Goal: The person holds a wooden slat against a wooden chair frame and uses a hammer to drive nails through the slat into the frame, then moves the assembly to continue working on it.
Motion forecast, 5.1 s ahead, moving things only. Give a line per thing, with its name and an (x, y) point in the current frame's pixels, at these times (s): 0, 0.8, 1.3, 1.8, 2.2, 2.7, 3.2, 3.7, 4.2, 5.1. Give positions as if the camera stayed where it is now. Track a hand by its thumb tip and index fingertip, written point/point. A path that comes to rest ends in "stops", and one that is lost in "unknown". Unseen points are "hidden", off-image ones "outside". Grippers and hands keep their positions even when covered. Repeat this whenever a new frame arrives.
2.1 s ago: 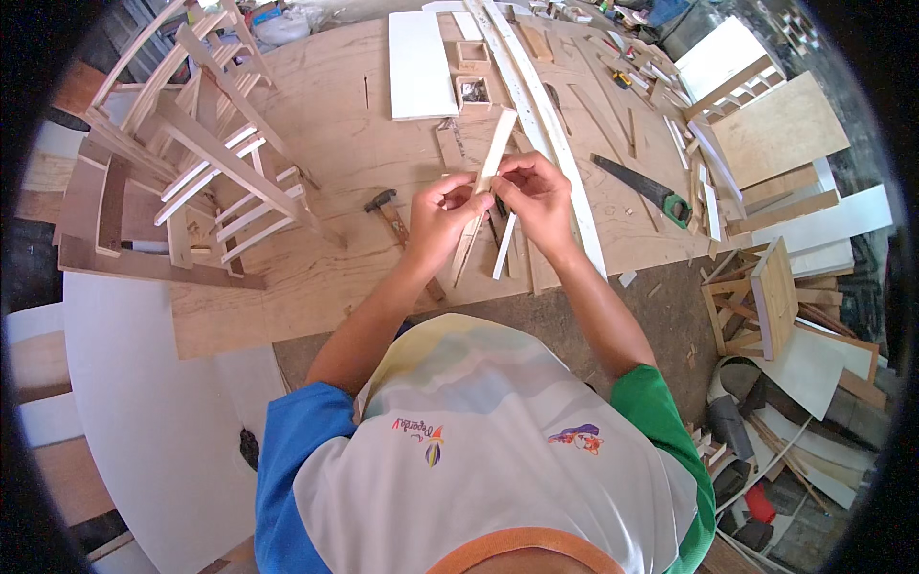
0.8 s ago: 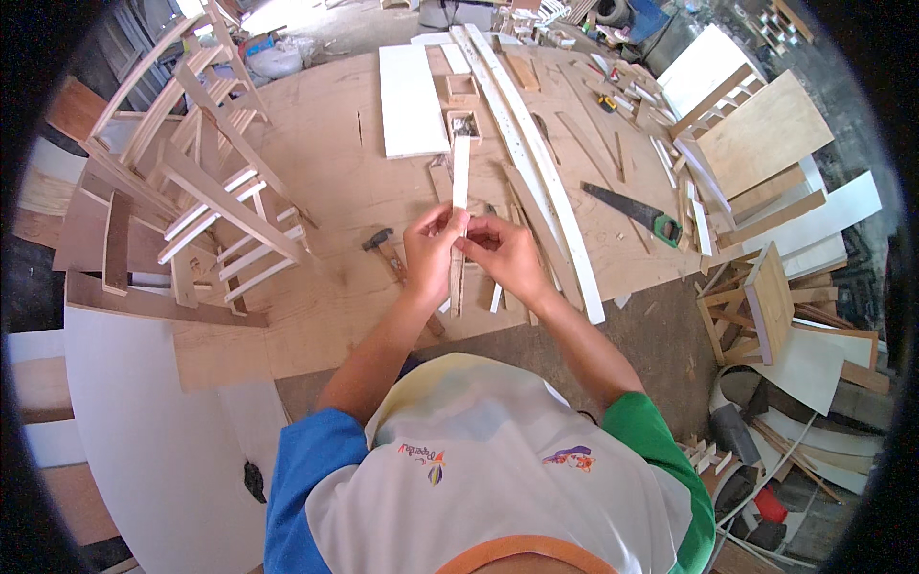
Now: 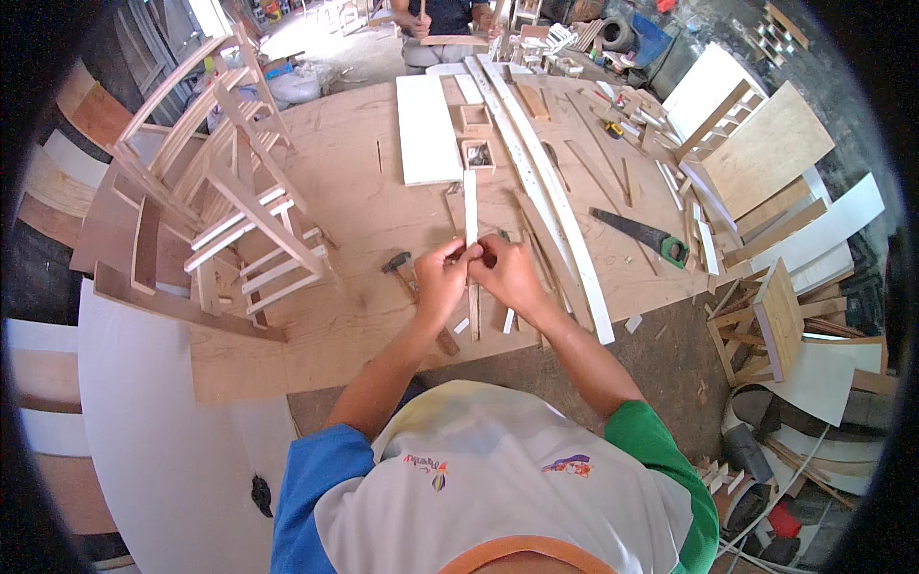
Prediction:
thin wooden slat: (472, 254) (450, 252) (435, 254) (437, 257) (431, 263) (434, 260) (412, 234) (413, 233) (424, 237) (424, 233)
left hand: (476, 247)/(472, 243) (445, 237)/(447, 232) (429, 243)/(434, 236) (436, 261)/(442, 269) (431, 268)/(435, 272) (433, 263)/(439, 273) (413, 249)/(425, 254) (414, 243)/(427, 249) (422, 242)/(435, 252) (419, 242)/(437, 240)
right hand: (476, 257)/(479, 245) (474, 271)/(476, 262) (470, 286)/(472, 265) (450, 296)/(449, 283) (443, 302)/(444, 287) (445, 297)/(448, 285) (443, 295)/(445, 278) (447, 295)/(445, 281) (455, 291)/(453, 288) (472, 272)/(470, 266)

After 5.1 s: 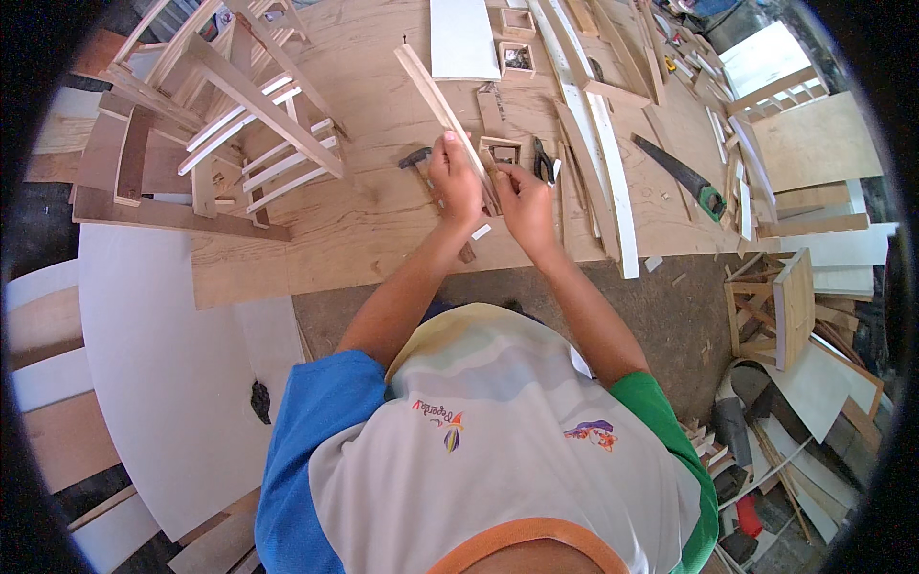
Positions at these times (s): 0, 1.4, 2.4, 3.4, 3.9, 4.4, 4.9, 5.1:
thin wooden slat: (451, 126) (450, 134) (462, 148) (504, 126) (436, 118) (442, 116) (454, 138) (460, 144)
left hand: (444, 135)/(466, 136) (443, 144)/(469, 146) (449, 146)/(473, 152) (485, 121)/(512, 138) (442, 146)/(476, 140) (445, 109)/(469, 125) (465, 125)/(476, 148) (471, 132)/(479, 154)
right hand: (501, 176)/(500, 169) (498, 227)/(501, 211) (502, 221)/(508, 210) (494, 240)/(511, 231) (526, 206)/(535, 194) (511, 213)/(512, 220) (516, 213)/(517, 224) (514, 217)/(517, 228)

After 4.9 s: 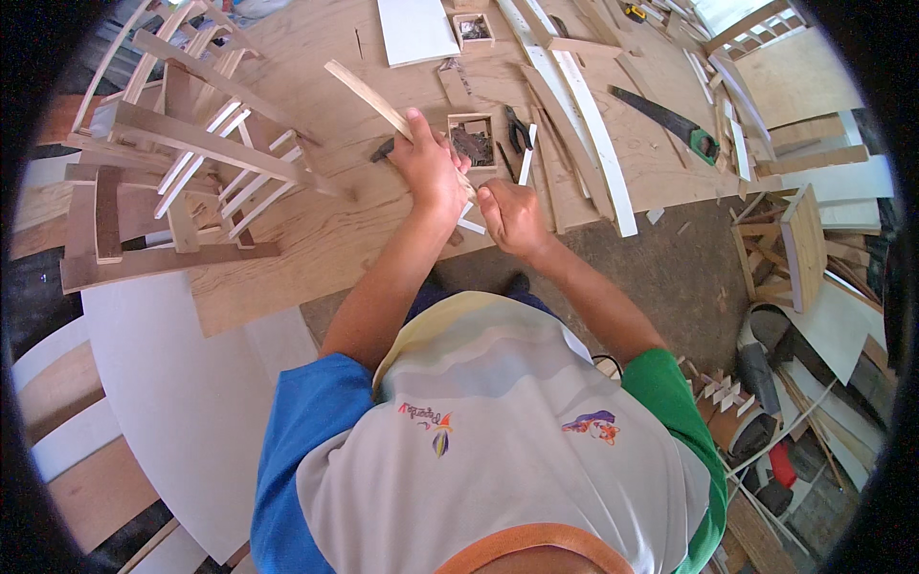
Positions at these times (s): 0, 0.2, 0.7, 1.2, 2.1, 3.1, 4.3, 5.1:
thin wooden slat: (402, 126) (412, 130) (402, 130) (402, 145) (398, 169) (385, 193) (389, 225) (393, 244)
small white strip scrap: (467, 210) (467, 210) (467, 210) (467, 210) (467, 210) (467, 210) (467, 210) (472, 227)
left hand: (411, 111)/(428, 131) (421, 116)/(435, 136) (395, 116)/(421, 131) (396, 149)/(423, 141) (394, 173)/(407, 160) (424, 206)/(411, 182) (405, 248)/(404, 235) (408, 262)/(396, 261)
right hand: (482, 190)/(487, 202) (483, 194)/(489, 204) (485, 202)/(477, 218) (469, 224)/(466, 216) (440, 235)/(444, 212) (443, 229)/(439, 207) (439, 238)/(448, 218) (480, 237)/(472, 218)

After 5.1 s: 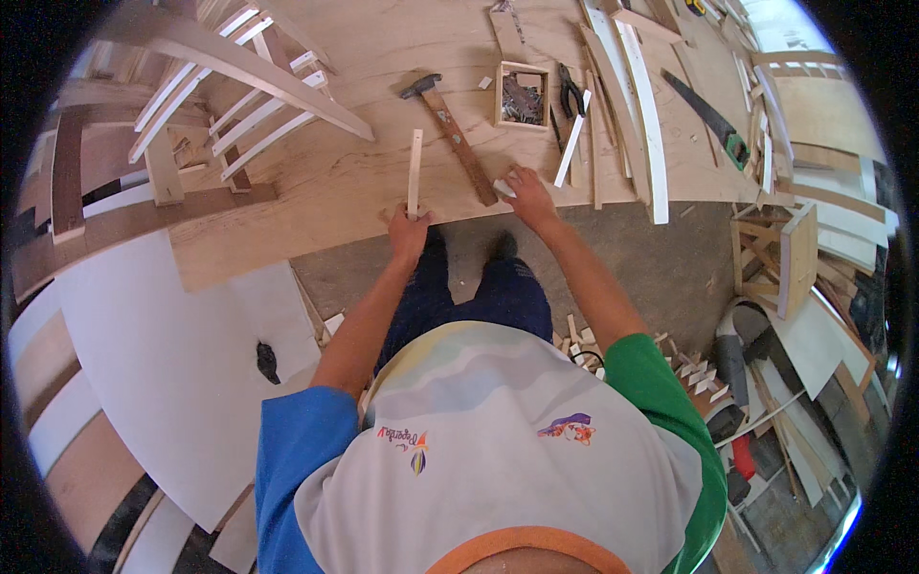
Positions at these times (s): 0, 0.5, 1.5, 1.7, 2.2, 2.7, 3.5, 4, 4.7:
thin wooden slat: (414, 194) (437, 196) (429, 98) (431, 89) (419, 111) (477, 203) (458, 229) (445, 184) (417, 209)
small white strip scrap: (504, 187) (510, 205) (447, 130) (448, 120) (435, 148) (490, 243) hidden hidden hidden
left hand: (430, 216)/(415, 212) (431, 212)/(418, 202) (444, 124)/(432, 116) (443, 114)/(433, 108) (433, 139)/(425, 129) (483, 229)/(480, 219) (461, 238)/(468, 228) (449, 189)/(453, 180) (414, 205)/(416, 198)
right hand: (510, 198)/(505, 176) (514, 209)/(513, 201) (474, 98)/(476, 97) (473, 102)/(474, 102) (477, 108)/(478, 108) (477, 249)/(483, 243) (495, 273)/(500, 258) (488, 211)/(496, 200) (491, 194)/(503, 184)

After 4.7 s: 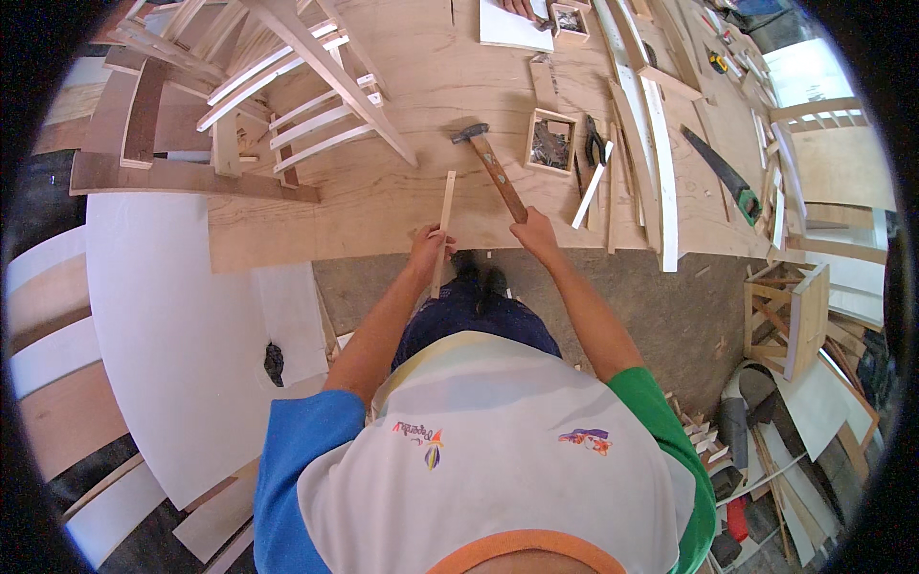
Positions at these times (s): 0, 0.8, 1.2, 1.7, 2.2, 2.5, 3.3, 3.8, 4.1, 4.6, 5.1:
thin wooden slat: (444, 234) (436, 258) (449, 253) (457, 247) (460, 243) (455, 247) (460, 273) (454, 265) (454, 263) (446, 294) (438, 298)
wooden-handled hammer: (497, 174) (517, 219) (523, 229) (512, 238) (535, 239) (536, 231) (507, 208) (521, 204) (522, 230) (501, 255) (479, 273)
left hand: (442, 230)/(444, 224) (436, 253)/(439, 260) (449, 248)/(454, 257) (455, 245)/(461, 248) (472, 246)/(466, 235) (469, 251)/(461, 239) (468, 275)/(460, 270) (459, 271)/(456, 280) (456, 263)/(460, 270) (446, 290)/(454, 295) (439, 294)/(445, 298)
right hand: (513, 228)/(525, 221) (519, 255)/(517, 241) (527, 259)/(524, 249) (524, 271)/(524, 264) (523, 272)/(531, 267) (520, 259)/(527, 253) (504, 245)/(509, 235) (515, 235)/(520, 227) (527, 265)/(534, 258) (511, 287)/(516, 278) (501, 297)/(504, 281)

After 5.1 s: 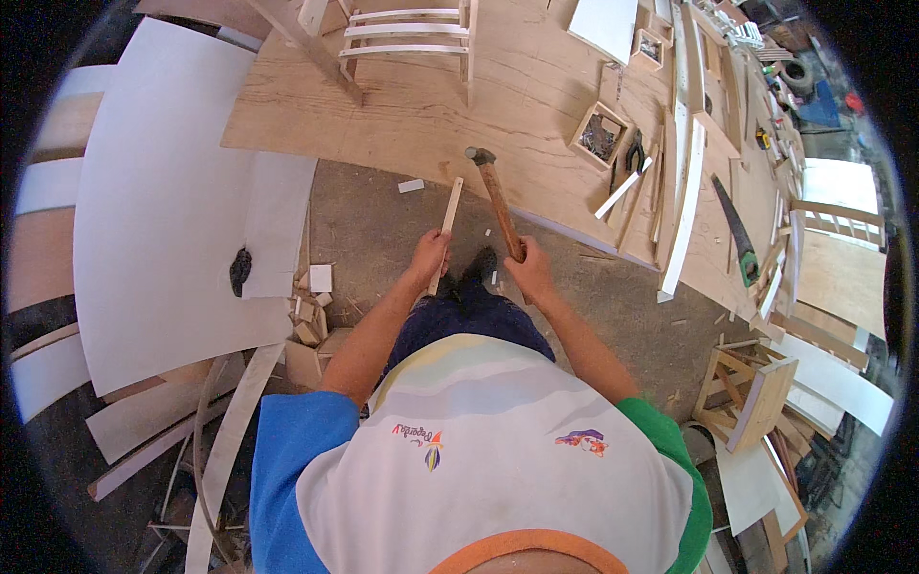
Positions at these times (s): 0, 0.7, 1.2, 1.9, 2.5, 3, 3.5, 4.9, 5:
wooden-handled hammer: (503, 218) (501, 213) (493, 219) (493, 220) (493, 214) (496, 217) (489, 220) (528, 240) (535, 247)
left hand: (448, 233)/(451, 240) (455, 227)/(458, 236) (458, 227)/(460, 237) (459, 229)/(460, 240) (461, 228)/(460, 239) (458, 229)/(459, 240) (457, 229)/(459, 240) (436, 226)/(446, 241) (428, 220)/(443, 235)
right hand: (509, 255)/(517, 241) (503, 262)/(515, 229) (500, 266)/(512, 231) (498, 265)/(509, 227) (501, 265)/(509, 227) (504, 260)/(513, 226) (503, 263)/(510, 225) (517, 267)/(531, 243) (523, 268)/(532, 252)

